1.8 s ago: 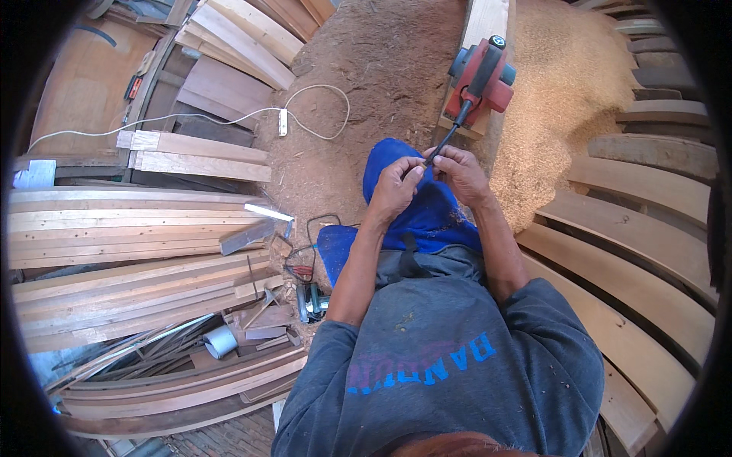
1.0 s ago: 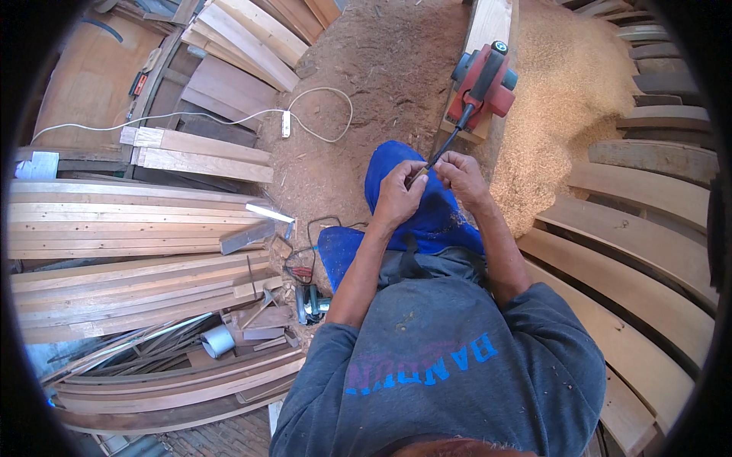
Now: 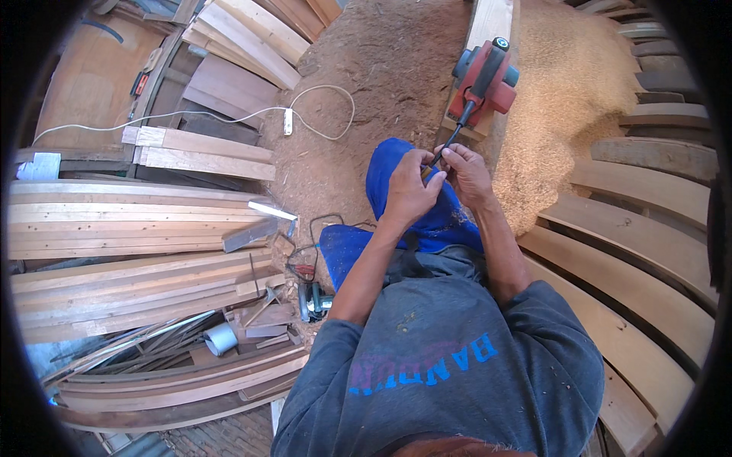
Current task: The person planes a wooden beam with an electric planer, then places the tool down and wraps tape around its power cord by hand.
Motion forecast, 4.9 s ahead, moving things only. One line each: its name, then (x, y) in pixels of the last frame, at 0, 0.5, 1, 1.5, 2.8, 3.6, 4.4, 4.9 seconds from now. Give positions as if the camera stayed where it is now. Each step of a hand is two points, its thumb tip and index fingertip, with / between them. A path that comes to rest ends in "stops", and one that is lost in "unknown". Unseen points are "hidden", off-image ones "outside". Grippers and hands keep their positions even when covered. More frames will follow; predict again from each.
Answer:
left hand: (437, 169)/(430, 159) (429, 158)/(428, 161) (438, 164)/(440, 169) (435, 167)/(441, 171) (442, 165)/(439, 154) (431, 151)/(427, 162) (443, 169)/(441, 173) (440, 164)/(440, 173)
right hand: (445, 151)/(438, 150) (444, 154)/(438, 155) (446, 165)/(436, 155) (441, 171)/(432, 165) (449, 160)/(450, 161) (468, 144)/(461, 141) (445, 173)/(435, 162) (446, 172)/(438, 168)

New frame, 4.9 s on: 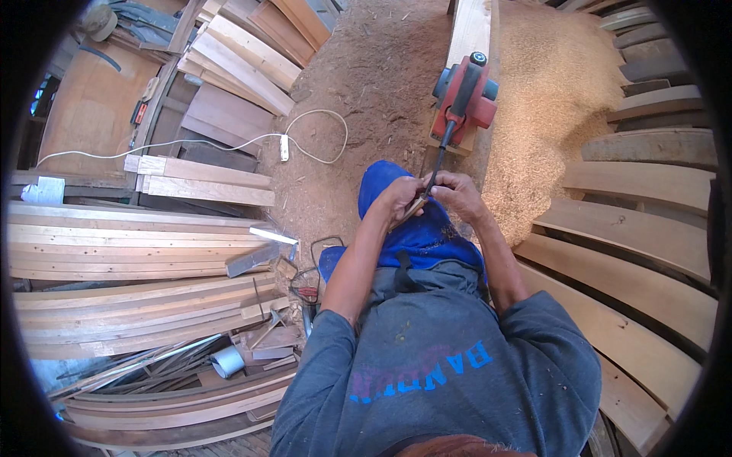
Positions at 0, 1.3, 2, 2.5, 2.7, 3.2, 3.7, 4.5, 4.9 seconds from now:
black power cord with tan sleeve: (426, 194) (421, 190) (424, 196) (427, 204) (428, 203) (434, 194) (414, 187) (426, 210) (434, 201)
strip of black tape: hidden (420, 191) (411, 176) (430, 190) (437, 196) (438, 197) (408, 184) (429, 199) (438, 205)
left hand: (429, 182)/(430, 191) (431, 192)/(426, 180) (422, 179)/(424, 187) (434, 189)/(435, 200) (431, 187)/(433, 195) (435, 201)/(431, 192) (423, 179)/(423, 183) (429, 196)/(433, 206) (431, 211)/(432, 210)
right hand: (434, 190)/(427, 186) (433, 192)/(440, 192) (443, 178)/(434, 175) (437, 191)/(431, 191) (446, 196)/(447, 201) (447, 193)/(450, 198) (417, 174)/(425, 171) (432, 198)/(424, 198) (447, 209)/(448, 212)

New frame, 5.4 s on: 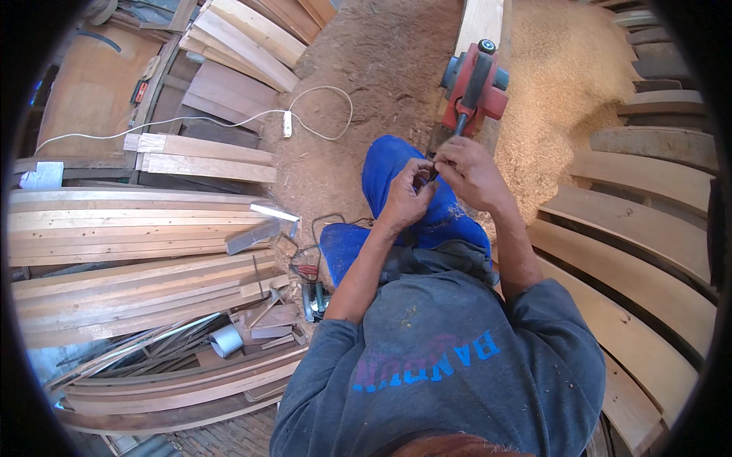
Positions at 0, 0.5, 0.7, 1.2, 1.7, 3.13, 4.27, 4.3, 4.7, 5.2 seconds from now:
black power cord with tan sleeve: (431, 178) (422, 184) (429, 189) (430, 192) (428, 191) (357, 176) (440, 182) (441, 184) (423, 188) (429, 186)
strip of black tape: (426, 176) (411, 154) (414, 157) (420, 164) (425, 171) (451, 166) (449, 189) (452, 194) (420, 180) (410, 166)
left hand: (437, 182)/(431, 174) (421, 162)/(422, 170) (434, 172)/(437, 177) (433, 180)/(440, 183) (426, 159)/(438, 175) (275, 217)/(270, 214) (449, 194)/(445, 169) (447, 193)/(445, 169) (433, 176)/(433, 173) (431, 171)/(432, 175)
right hand: (440, 166)/(440, 162) (460, 154)/(452, 151) (443, 180)/(430, 166) (439, 192)/(430, 176) (437, 190)/(431, 181) (461, 142)/(454, 145) (450, 179)/(450, 183) (448, 180)/(449, 184) (444, 168)/(445, 168) (438, 189)/(424, 168)

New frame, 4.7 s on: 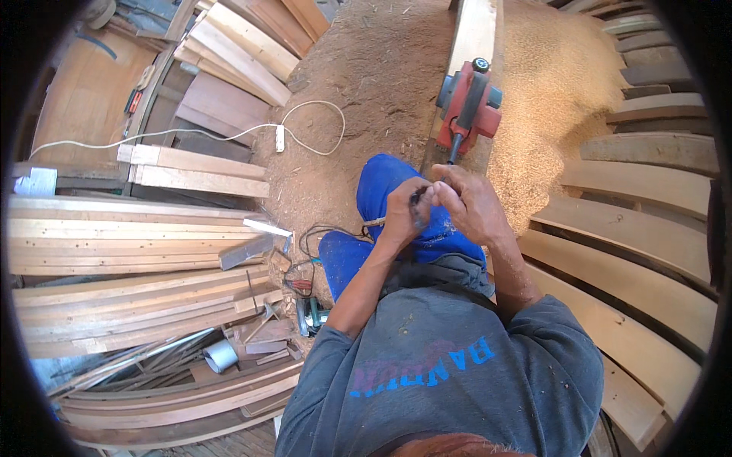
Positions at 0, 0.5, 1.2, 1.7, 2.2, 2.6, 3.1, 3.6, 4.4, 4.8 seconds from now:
strip of black tape: (417, 195) (407, 182) (423, 178) (432, 199) (411, 196) (408, 179) (435, 193) (442, 210) (413, 184) (413, 177)
left hand: (430, 191)/(430, 188) (427, 186)/(428, 190) (427, 192)/(426, 193) (421, 202)/(416, 180) (420, 192)/(418, 191) (418, 187)/(419, 193) (428, 192)/(427, 201) (424, 204)/(427, 198) (416, 180)/(421, 187) (413, 183)/(417, 192)
right hand: (443, 184)/(443, 184) (435, 203)/(421, 183) (436, 206)/(434, 201) (438, 202)/(441, 211) (424, 183)/(428, 187) (445, 197)/(440, 189) (431, 202)/(426, 197) (445, 207)/(448, 214) (418, 166)/(422, 166) (449, 188)/(446, 193)

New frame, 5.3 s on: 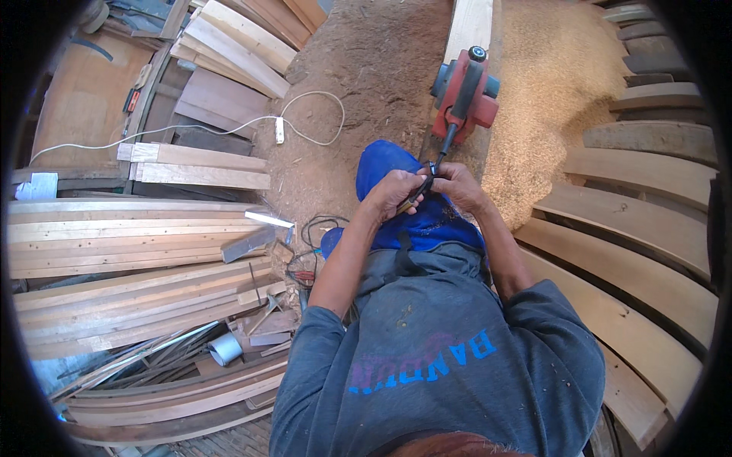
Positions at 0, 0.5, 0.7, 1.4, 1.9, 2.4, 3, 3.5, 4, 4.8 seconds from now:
black power cord with tan sleeve: (423, 186) (430, 182) (429, 182) (413, 183) (413, 183) (416, 189) (416, 193) (420, 185) (422, 181) (402, 184)
strip of black tape: (433, 170) (434, 189) (433, 191) (403, 165) (407, 168) (403, 149) (419, 181) (425, 187) (423, 180) (397, 162)
left hand: (424, 177)/(425, 187) (421, 190)/(422, 184) (425, 191)/(423, 182) (408, 173)/(406, 180) (406, 172)/(405, 177) (413, 171)/(411, 176) (411, 181)/(413, 172) (416, 190)/(418, 180) (416, 190)/(418, 183) (396, 168)/(398, 176)
right hand: (429, 182)/(419, 177) (442, 196)/(442, 200) (442, 200)/(442, 200) (454, 161)/(449, 153) (431, 183)/(435, 187) (432, 169)/(427, 161) (423, 185)/(417, 184) (431, 187)/(432, 196) (431, 174)/(432, 185) (435, 182)/(427, 180)

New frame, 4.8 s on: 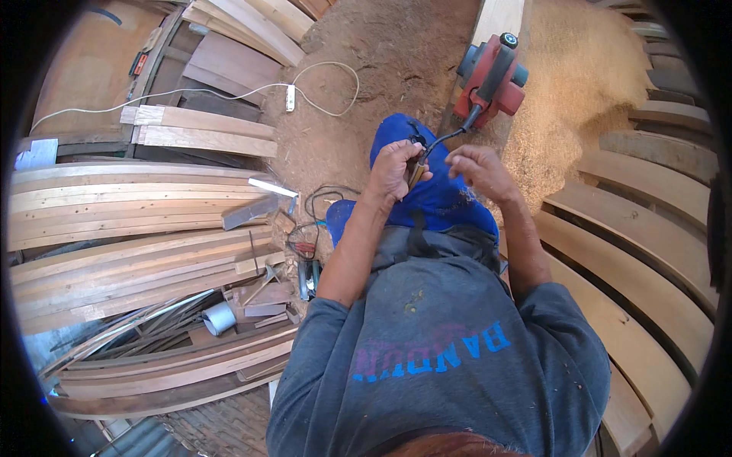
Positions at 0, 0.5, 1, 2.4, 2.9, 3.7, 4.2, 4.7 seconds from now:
black power cord with tan sleeve: (421, 160) (439, 173) (432, 171) (434, 169) (439, 169) (441, 173) stops
strip of black tape: (416, 137) (416, 135) (417, 136) (524, 128) (539, 159) stops
left hand: (416, 143)/(417, 151) (422, 150)/(426, 156) (430, 160)/(426, 162) (431, 177)/(431, 165) (434, 170)/(436, 168) (437, 168)/(438, 172) (437, 168)/(435, 173) (444, 168)/(440, 178)
right hand: (456, 161)/(447, 159) (447, 167)/(432, 153) (460, 150)/(456, 134) (548, 122)/(542, 111) (501, 166)/(496, 163) (451, 159)/(451, 165) (450, 159)/(452, 166) (450, 174)/(439, 167)

